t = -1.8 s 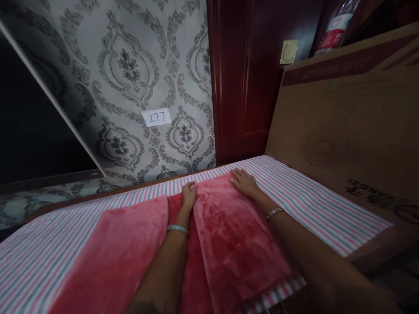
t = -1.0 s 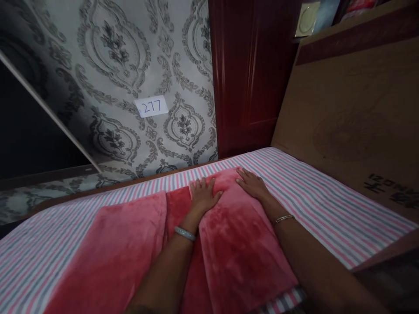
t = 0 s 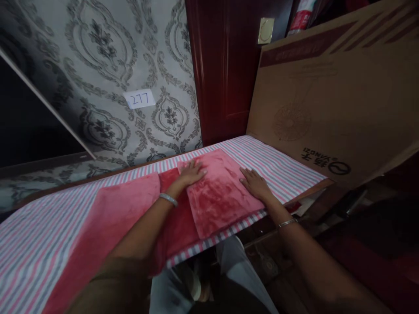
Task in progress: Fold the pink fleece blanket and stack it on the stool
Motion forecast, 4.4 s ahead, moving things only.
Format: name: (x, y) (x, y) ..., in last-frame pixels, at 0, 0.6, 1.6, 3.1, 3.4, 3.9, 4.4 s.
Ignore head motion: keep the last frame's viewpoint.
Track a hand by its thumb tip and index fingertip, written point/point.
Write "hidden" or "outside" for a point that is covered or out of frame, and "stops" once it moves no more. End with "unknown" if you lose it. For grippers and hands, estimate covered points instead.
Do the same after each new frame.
pink fleece blanket: (172, 218) (172, 218) (179, 211) (181, 212) (179, 213) (183, 210) (185, 207)
left hand: (207, 172)/(202, 164) (222, 222)/(222, 198) (162, 214)/(156, 207) (163, 201)/(159, 189) (154, 191)/(153, 180) (163, 182)/(163, 179) (169, 186)/(166, 180)
right hand: (241, 178)/(240, 168) (239, 181)/(240, 169) (237, 195)/(236, 182) stops

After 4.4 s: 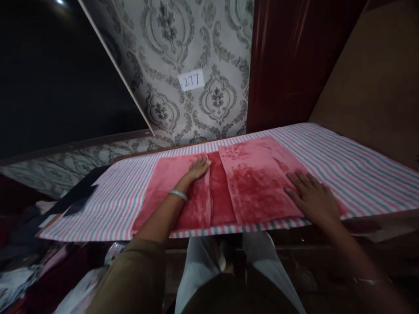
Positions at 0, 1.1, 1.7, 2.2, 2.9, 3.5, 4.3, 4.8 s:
left hand: (210, 165)/(207, 160) (206, 198)/(208, 195) (216, 192)/(211, 177) (216, 193)/(212, 177) (217, 193)/(213, 176) (217, 193)/(215, 177) (168, 206)/(167, 192) (147, 209)/(147, 202)
right hand: (287, 188)/(288, 176) (287, 188)/(286, 175) (285, 184)/(283, 172) (245, 202)/(240, 185) (226, 189)/(226, 172) (229, 215)/(227, 193) (202, 237)/(192, 214) (211, 205)/(208, 190)

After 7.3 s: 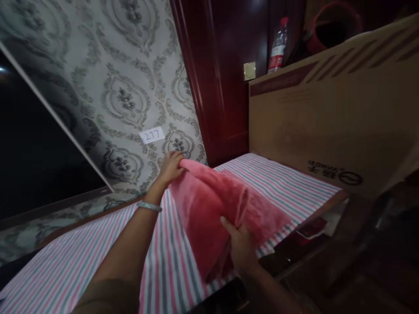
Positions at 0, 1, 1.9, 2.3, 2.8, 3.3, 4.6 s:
pink fleece blanket: (219, 209) (231, 214) (234, 211) (220, 200) (182, 208) (191, 220) (197, 222)
left hand: (187, 168)/(187, 162) (225, 167)/(221, 168) (230, 169)/(227, 169) (201, 150)/(197, 143) (128, 161)/(125, 161) (141, 263)/(148, 257) (185, 231)/(178, 216)
right hand: (220, 216)/(220, 212) (269, 206)/(265, 196) (269, 213)/(271, 199) (263, 204)/(262, 185) (228, 162)/(216, 150) (243, 220)/(229, 218) (208, 221)/(204, 204)

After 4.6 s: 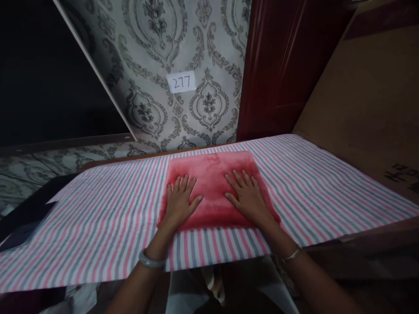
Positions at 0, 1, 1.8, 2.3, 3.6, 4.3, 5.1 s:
left hand: (200, 195)/(195, 179) (198, 192)/(194, 178) (197, 192)/(194, 178) (196, 193)/(193, 179) (202, 165)/(195, 158) (176, 162)/(174, 164) (211, 201)/(208, 183)
right hand: (226, 192)/(226, 175) (234, 218)/(230, 212) (341, 228)/(349, 220) (268, 196)/(267, 175) (224, 166)/(225, 157) (232, 156)/(234, 154) (220, 194)/(220, 178)

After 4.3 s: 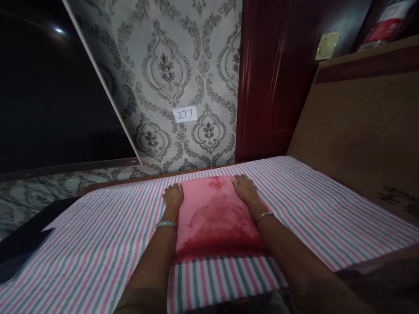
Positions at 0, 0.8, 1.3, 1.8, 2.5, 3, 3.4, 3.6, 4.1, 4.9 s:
left hand: (180, 185)/(178, 187) (216, 227)/(212, 207) (181, 230)/(177, 214) (226, 263)/(224, 235) (219, 261)/(222, 236) (213, 265)/(210, 241) (212, 267)/(211, 244) (210, 268)/(212, 244) (205, 266)/(203, 242) (196, 266)/(193, 239)
right hand: (234, 179)/(235, 177) (225, 219)/(224, 202) (251, 216)/(249, 202) (216, 218)/(206, 206) (220, 179)/(219, 179) (189, 228)/(178, 218) (186, 196)/(181, 188) (188, 188)/(186, 185) (181, 211)/(174, 203) (177, 193)/(175, 191)

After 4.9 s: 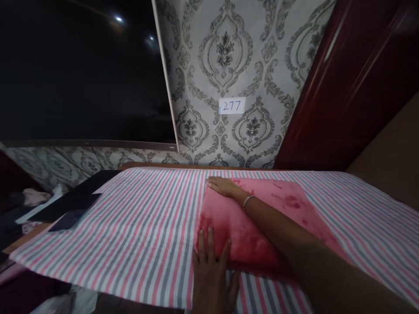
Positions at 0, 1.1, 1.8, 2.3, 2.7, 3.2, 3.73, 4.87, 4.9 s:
left hand: (227, 266)/(228, 238) (279, 283)/(279, 253) (278, 279)/(277, 251) (314, 291)/(319, 257) (316, 294)/(318, 258) (322, 296)/(321, 262) (314, 284)/(317, 252) unknown
right hand: (208, 184)/(205, 181) (240, 195)/(233, 184) (254, 186)/(248, 178) (271, 198)/(264, 185) (271, 182)/(266, 179) (286, 185)/(287, 173) (333, 237)/(320, 223) (327, 264)/(307, 253) (320, 265)/(300, 254)

